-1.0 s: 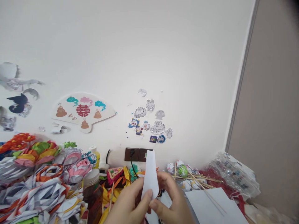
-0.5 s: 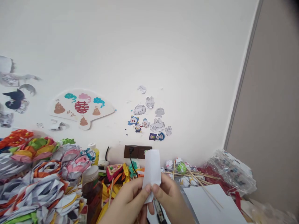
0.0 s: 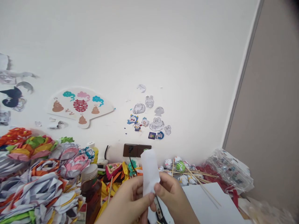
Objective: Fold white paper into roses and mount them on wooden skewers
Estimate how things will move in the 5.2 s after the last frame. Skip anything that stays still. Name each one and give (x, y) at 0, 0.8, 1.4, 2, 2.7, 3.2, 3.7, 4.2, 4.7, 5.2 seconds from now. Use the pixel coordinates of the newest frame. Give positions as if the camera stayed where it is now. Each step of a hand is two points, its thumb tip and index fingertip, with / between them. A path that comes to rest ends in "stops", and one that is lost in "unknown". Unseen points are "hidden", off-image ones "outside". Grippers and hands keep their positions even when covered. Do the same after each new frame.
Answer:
small folded white paper: (150, 174) (150, 173) (148, 171) (147, 171) (152, 175) (149, 173) (147, 175) (144, 169) stops
left hand: (162, 194)/(156, 193) (162, 191)/(155, 193) (160, 186)/(155, 194) (159, 189)/(153, 200) (161, 190)/(155, 199) (159, 192)/(154, 199) (162, 190)/(156, 209) (161, 184)/(153, 193) (155, 178)/(151, 195) (152, 177)/(149, 182)
right hand: (156, 185)/(148, 189) (152, 186)/(151, 187) (151, 180)/(156, 191) (153, 179)/(155, 190) (154, 182)/(155, 189) (153, 185)/(155, 191) (151, 187)/(154, 189) (151, 183)/(153, 187) (153, 186)/(155, 191) (152, 181)/(156, 191)

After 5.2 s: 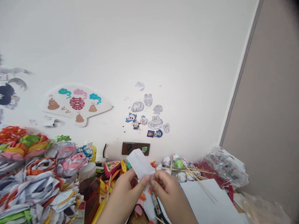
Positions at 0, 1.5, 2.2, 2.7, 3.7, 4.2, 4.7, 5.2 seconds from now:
small folded white paper: (141, 166) (133, 171) (133, 172) (140, 177) (137, 180) (148, 186) (150, 194) (149, 195)
left hand: (150, 175)/(148, 179) (146, 171)/(143, 182) (146, 169)/(144, 182) (151, 175)/(149, 186) (137, 167)/(138, 157) (148, 176)/(149, 174) (149, 171)/(149, 181) (148, 168)/(150, 175)
right hand: (151, 179)/(154, 189) (152, 178)/(150, 189) (152, 178)/(151, 190) (154, 177)/(158, 192) (156, 185)/(158, 193) (157, 176)/(153, 181) (155, 174)/(149, 172) (156, 180)/(145, 168)

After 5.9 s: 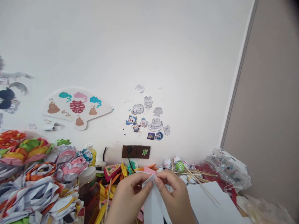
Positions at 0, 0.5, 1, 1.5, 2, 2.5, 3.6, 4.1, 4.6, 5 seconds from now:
small folded white paper: (153, 202) (151, 205) (150, 201) (140, 185) (153, 170) (155, 166) (152, 179) (153, 172) (157, 166) (158, 168)
left hand: (153, 182)/(157, 182) (152, 177)/(152, 187) (151, 178)/(152, 178) (142, 168)/(139, 175) (153, 179)/(151, 195) (152, 176)/(152, 191) (150, 205)/(153, 209) (153, 192)/(154, 187) (156, 181)/(154, 180) (156, 182)/(154, 182)
right hand: (157, 178)/(153, 184) (153, 183)/(151, 190) (155, 179)/(150, 174) (153, 199)/(143, 202) (159, 186)/(152, 191) (157, 182)/(156, 187) (157, 197)/(157, 197) (157, 192)/(158, 191) (157, 184)/(158, 180) (158, 185)/(157, 180)

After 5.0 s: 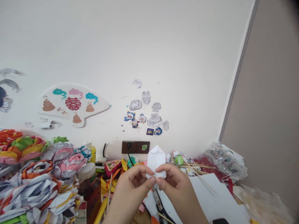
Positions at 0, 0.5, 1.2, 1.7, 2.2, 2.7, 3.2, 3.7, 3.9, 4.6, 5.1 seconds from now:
small folded white paper: (156, 162) (152, 161) (148, 165) (146, 164) (147, 177) (149, 171) (150, 166) (154, 164) (154, 165) stops
left hand: (154, 176)/(153, 176) (150, 170)/(148, 170) (153, 174)/(148, 171) (149, 172)/(144, 169) (138, 157)/(138, 155) (142, 163)/(136, 164) (142, 164)/(134, 160) (144, 176)/(142, 169) (141, 176)/(141, 170) (147, 172)/(144, 177) (148, 176)/(146, 183)
right hand: (156, 179)/(155, 174) (151, 182)/(152, 164) (151, 176)/(152, 163) (148, 181)/(154, 159) (155, 188)/(153, 168) (164, 170)/(161, 170) (163, 177)/(159, 173) (165, 177)/(165, 169) (166, 176)/(165, 174) (167, 177)/(163, 178) (162, 179)/(157, 178)

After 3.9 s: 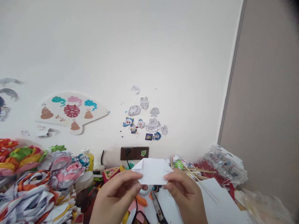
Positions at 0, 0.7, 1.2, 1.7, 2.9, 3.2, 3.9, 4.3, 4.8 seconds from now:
small folded white paper: (153, 171) (155, 172) (154, 173) (153, 171) (154, 172) (154, 173) (163, 176) (161, 176) (163, 173)
left hand: (140, 183)/(140, 177) (146, 179)/(143, 184) (147, 183)/(146, 191) (149, 181)/(143, 190) (149, 173)/(132, 182) (149, 173)/(130, 179) (157, 175)/(139, 174) (155, 177)/(140, 163) (150, 176)/(137, 165)
right hand: (165, 183)/(164, 180) (167, 184)/(162, 185) (161, 185)/(156, 185) (169, 182)/(166, 177) (166, 177)/(168, 185) (166, 174)/(172, 168) (162, 178)/(168, 166) (162, 175)/(165, 166) (165, 171)/(167, 167)

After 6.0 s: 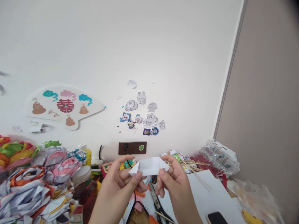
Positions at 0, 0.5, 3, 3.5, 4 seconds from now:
small folded white paper: (149, 167) (148, 168) outside outside outside
right hand: (160, 165)/(159, 161) (157, 166)/(155, 161) outside outside outside

